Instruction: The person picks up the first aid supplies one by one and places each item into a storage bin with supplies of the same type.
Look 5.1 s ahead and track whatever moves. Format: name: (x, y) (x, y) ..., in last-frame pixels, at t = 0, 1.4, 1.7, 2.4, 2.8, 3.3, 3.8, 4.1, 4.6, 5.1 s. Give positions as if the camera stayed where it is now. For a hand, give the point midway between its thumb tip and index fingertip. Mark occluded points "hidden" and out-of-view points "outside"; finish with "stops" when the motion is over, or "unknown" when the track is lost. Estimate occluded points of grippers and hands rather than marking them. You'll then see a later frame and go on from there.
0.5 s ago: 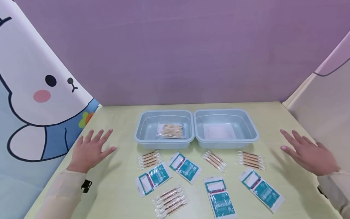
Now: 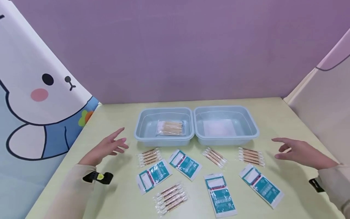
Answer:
clear pack of brown cotton swabs: (251, 156) (250, 157) (251, 158) (251, 154) (251, 158) (240, 148) (220, 134) (209, 126) (192, 121) (176, 118)
left hand: (123, 134) (136, 131) stops
right hand: (273, 149) (255, 158) (258, 160) (259, 157) (258, 155) (248, 145) (229, 132) (217, 124) (198, 119) (182, 116)

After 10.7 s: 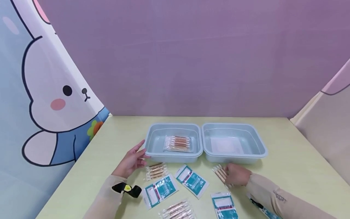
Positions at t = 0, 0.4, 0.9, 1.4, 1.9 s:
small clear pack of brown cotton swabs: (223, 175) (222, 179) (220, 179) (209, 169) (194, 153)
right hand: (226, 180) (227, 184) (225, 185) (213, 177) (196, 153)

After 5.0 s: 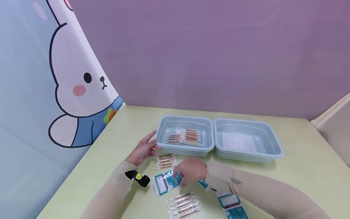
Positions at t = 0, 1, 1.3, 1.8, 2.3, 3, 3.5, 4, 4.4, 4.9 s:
clear pack of brown cotton swabs: (184, 206) (185, 206) (185, 207) (187, 197) (188, 195) (195, 169) (191, 157) (193, 146) (191, 141) (189, 136)
right hand: (176, 184) (189, 202) (191, 203) (189, 196) (192, 193) (197, 167) (195, 155) (197, 143) (194, 139) (192, 133)

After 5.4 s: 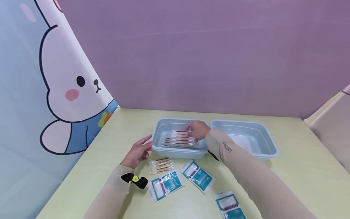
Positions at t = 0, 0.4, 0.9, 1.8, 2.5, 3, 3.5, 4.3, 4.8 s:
clear pack of brown cotton swabs: (183, 137) (185, 137) (186, 139) hidden (190, 136) stops
clear pack of brown cotton swabs: (162, 165) (162, 165) (162, 165) (162, 165) (162, 165) (164, 163) (165, 167) (171, 174) (176, 172)
teal and white packet: (166, 185) (166, 185) (166, 185) (166, 185) (166, 185) (166, 185) (168, 187) (170, 191) (171, 193)
right hand: (186, 134) (188, 134) (189, 136) (170, 144) (161, 163) (163, 163) (164, 166) (173, 174) (177, 171)

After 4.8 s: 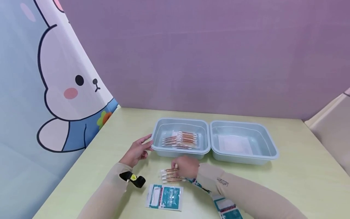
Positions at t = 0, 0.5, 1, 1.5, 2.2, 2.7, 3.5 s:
clear pack of brown cotton swabs: (172, 175) (178, 168) (180, 155) (177, 142) (176, 125) (176, 127) hidden
right hand: (172, 175) (177, 166) (179, 154) (176, 140) (175, 124) (178, 125) unknown

